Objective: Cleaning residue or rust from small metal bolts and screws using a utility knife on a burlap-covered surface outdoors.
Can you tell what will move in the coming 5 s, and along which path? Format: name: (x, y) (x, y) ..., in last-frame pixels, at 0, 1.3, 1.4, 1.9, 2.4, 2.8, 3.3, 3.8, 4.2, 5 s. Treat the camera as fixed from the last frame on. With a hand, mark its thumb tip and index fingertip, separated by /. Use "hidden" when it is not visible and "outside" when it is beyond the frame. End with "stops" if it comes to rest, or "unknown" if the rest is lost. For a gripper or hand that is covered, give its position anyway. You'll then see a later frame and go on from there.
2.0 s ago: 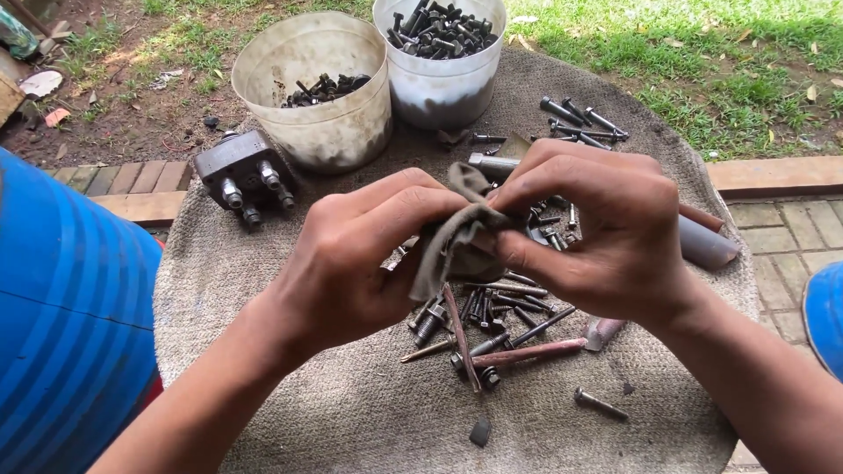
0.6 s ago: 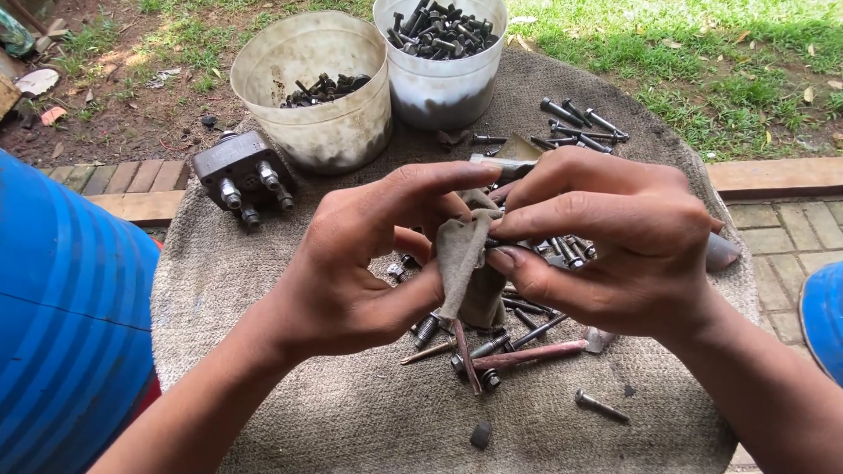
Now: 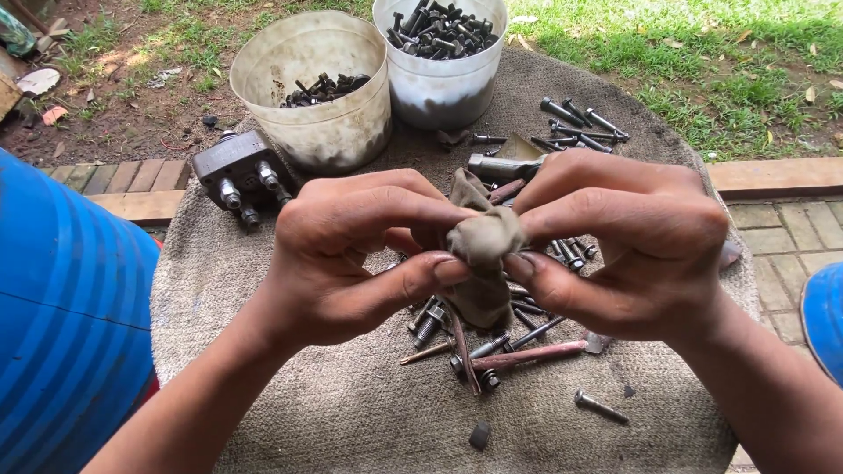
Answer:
olive-grey cloth rag: (482, 253) (394, 321) stops
small flange-head bolt: hidden (476, 212) (471, 216) (457, 224) (469, 245) (453, 223) (471, 246) (465, 234) (467, 232) (469, 240)
flat utility knife blade: hidden (466, 228) (466, 228) (466, 228) (476, 186) (484, 150) (495, 253) (502, 236) (494, 249) (491, 260)
left hand: (460, 262)/(473, 223) (456, 230)/(472, 198) (449, 228)/(456, 211) (456, 240)/(453, 231) (459, 247)/(477, 246) (443, 225)/(459, 223) (457, 256)/(463, 245) (450, 248)/(472, 242) (458, 244)/(475, 237) (458, 248)/(465, 248)
right hand: (508, 250)/(506, 236) (495, 218)/(490, 229) (489, 219)/(488, 229) (480, 204)/(464, 200) (477, 235)/(476, 215) (512, 172)/(521, 164) (525, 249)/(524, 231) (525, 277)/(512, 247) (525, 272)/(559, 299) (523, 278)/(554, 314)

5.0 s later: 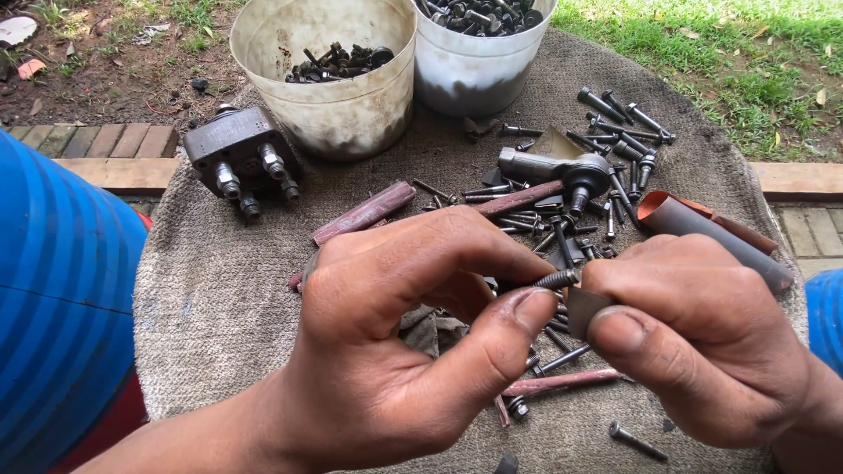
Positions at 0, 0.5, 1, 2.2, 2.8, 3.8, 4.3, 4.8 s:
small flange-head bolt: (553, 282) (542, 287) (552, 303) (567, 309) (581, 329) stops
flat utility knife blade: (585, 312) (574, 316) (579, 332) (594, 342) (613, 325) (611, 351) (608, 352) (596, 359)
left hand: (541, 292)/(545, 290) (549, 295)/(529, 286) (551, 318)/(538, 301) (549, 321)/(557, 312) (549, 341)/(582, 335) (551, 326)/(563, 358) (553, 327)/(558, 347) (561, 343)/(562, 352)
right hand: (607, 325)/(626, 361) (597, 335)/(631, 368) (597, 349)/(617, 377) (610, 358)/(631, 386) (631, 344)/(657, 383) (630, 370)/(588, 397) (622, 370)/(608, 399) (615, 378)/(649, 409)

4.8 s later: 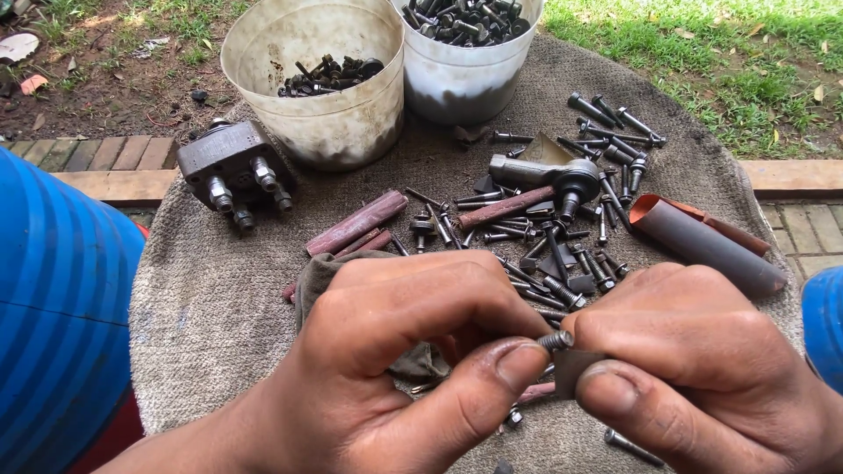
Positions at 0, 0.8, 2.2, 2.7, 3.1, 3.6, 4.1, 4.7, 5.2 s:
small flange-head bolt: (552, 341) (542, 337) (538, 339) (538, 339) (545, 350) (550, 365) (543, 358) (537, 345) (559, 370)
flat utility knife blade: (569, 371) (563, 372) (560, 373) (557, 375) (562, 383) (564, 395) (565, 390) (558, 378) (568, 390)
left hand: (534, 355)/(539, 363) (524, 354)/(518, 318) (514, 359)/(520, 331) (515, 346)/(519, 331) (515, 341)/(528, 344) (531, 367)/(524, 345) (533, 374)/(511, 348) (524, 364)/(512, 345) (531, 403)/(532, 356)
right hand: (592, 388)/(632, 417) (584, 397)/(547, 414) (582, 406)/(535, 412) (581, 406)/(556, 419) (584, 414)/(590, 424) (582, 424)/(560, 427) (586, 421)/(575, 429) (581, 411)/(528, 420) (585, 419)/(577, 423)

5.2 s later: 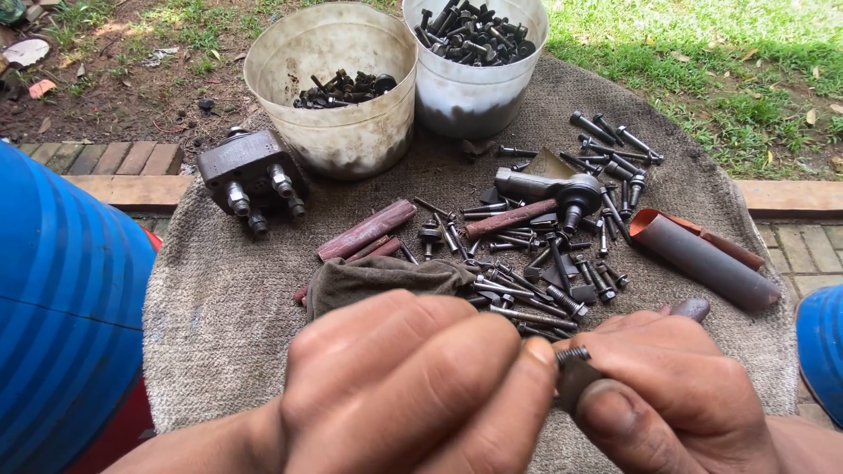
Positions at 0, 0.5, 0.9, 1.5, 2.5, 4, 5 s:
small flange-head bolt: (569, 357) (550, 345) (549, 347) (551, 340) (548, 335) (512, 289) (481, 276)
flat utility knife blade: (573, 384) (575, 385) (572, 388) (572, 383) (572, 376) (573, 351) (591, 345)
left hand: (544, 385)/(544, 346) (541, 361)/(528, 344) (535, 363)/(524, 345) (538, 369)/(523, 324) (538, 346)/(537, 320) (492, 290)/(540, 295) (462, 268)/(499, 283)
right hand: (590, 409)/(581, 418) (573, 430)/(574, 415) (571, 431)/(543, 402) (574, 430)/(555, 421) (572, 424)/(529, 405) (562, 392)/(533, 394) (565, 367)/(517, 277)

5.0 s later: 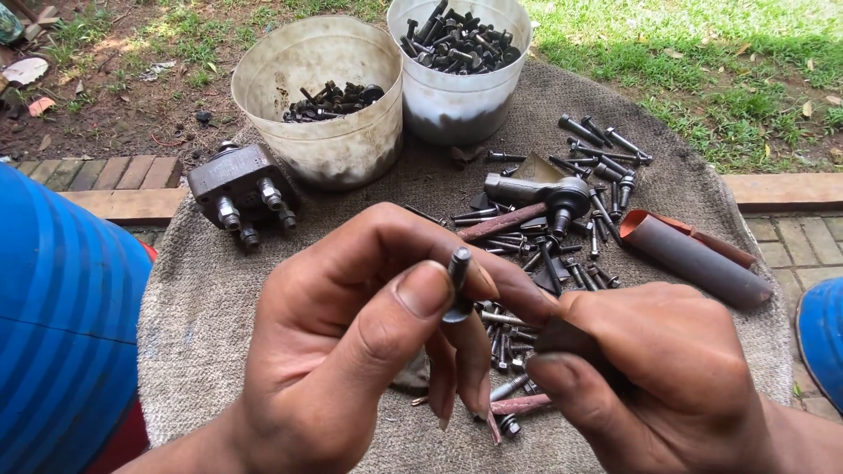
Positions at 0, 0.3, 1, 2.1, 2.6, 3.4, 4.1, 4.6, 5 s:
small flange-head bolt: (457, 283) (444, 267) hidden (542, 335) (543, 331) (528, 290) (538, 308) (539, 315) (533, 321)
flat utility knife blade: (574, 348) (574, 348) (625, 268) (584, 361) (589, 359) (570, 333) (570, 348) (578, 351) (583, 356)
left hand: (437, 277)/(476, 290) (422, 258)/(467, 272) (505, 289)/(498, 289) (555, 366)/(521, 331) (555, 362)/(523, 328) (514, 322)/(510, 315) (489, 450)/(519, 347) (537, 359)/(512, 336) (536, 373)/(486, 334)
right hand: (548, 370)/(501, 282) (540, 369)/(567, 381) (546, 295)/(531, 273) (579, 399)/(542, 351) (580, 389)/(573, 370) (544, 352)/(543, 345) (546, 378)/(511, 324) (554, 385)/(525, 336) (561, 389)/(536, 352)

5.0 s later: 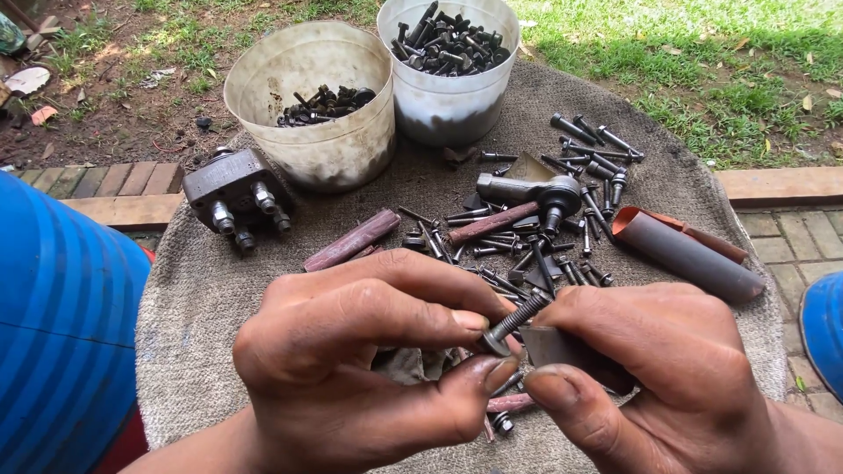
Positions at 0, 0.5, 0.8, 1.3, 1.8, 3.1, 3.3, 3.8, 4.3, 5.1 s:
small flange-head bolt: (516, 320) (511, 336) (522, 313) (530, 307) (527, 300) (523, 302) (521, 306) (517, 302) (523, 303) (492, 296)
left hand: (521, 372)/(469, 334) (507, 379)/(492, 274) (508, 356)/(513, 294) (515, 357)/(520, 294) (498, 328)/(517, 292) (491, 319)/(519, 294) (485, 315)/(525, 290) (482, 326)/(519, 288) (496, 332)/(520, 294) (468, 307)/(499, 281)
right hand: (546, 387)/(525, 351) (556, 395)/(535, 369) (543, 385)/(535, 343) (543, 372)/(563, 366) (539, 370)/(549, 354) (550, 365)/(536, 349) (548, 367)/(525, 353) (551, 370)/(525, 347) (549, 368)/(536, 351) (562, 376)/(548, 358)

